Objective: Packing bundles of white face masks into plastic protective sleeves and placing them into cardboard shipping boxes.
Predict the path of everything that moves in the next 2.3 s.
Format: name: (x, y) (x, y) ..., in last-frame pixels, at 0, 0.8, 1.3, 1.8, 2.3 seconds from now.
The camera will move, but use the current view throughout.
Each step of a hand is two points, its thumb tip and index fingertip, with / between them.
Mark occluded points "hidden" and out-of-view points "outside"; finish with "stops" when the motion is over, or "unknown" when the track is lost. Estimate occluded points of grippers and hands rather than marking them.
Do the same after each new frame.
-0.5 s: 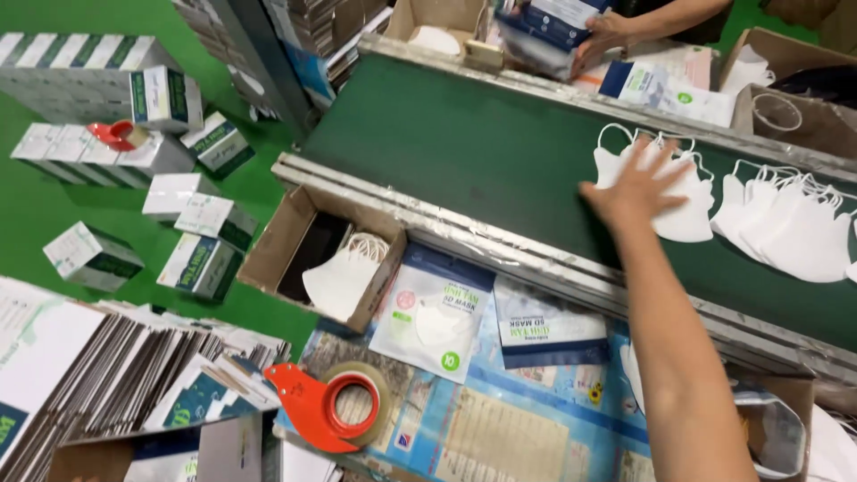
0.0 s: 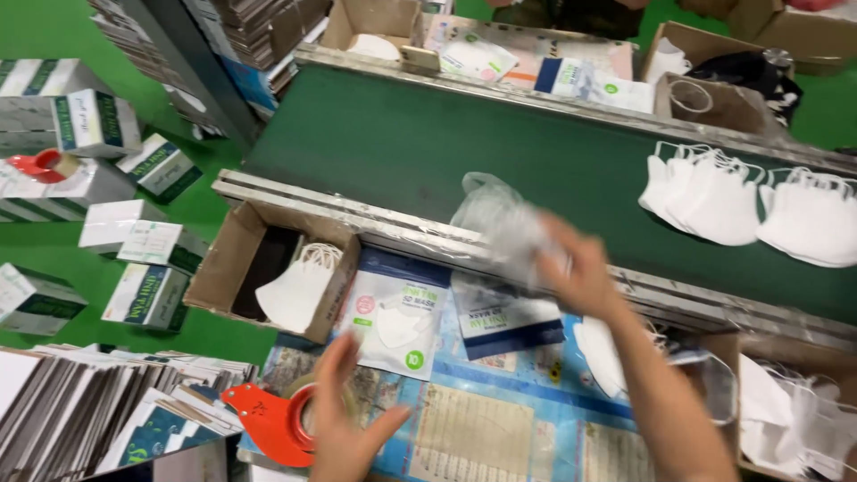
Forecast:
bundle of white face masks: (512, 236) (505, 432) (520, 467) (608, 406) (591, 416)
left hand: (403, 405)/(351, 350) (447, 453)/(487, 427) (512, 477)/(523, 458) (513, 355)/(516, 348) (506, 380)/(510, 367)
right hand: (541, 260)/(533, 227) (519, 468)/(523, 422) (511, 455)/(519, 399) (565, 407)/(569, 387) (554, 420)/(562, 396)

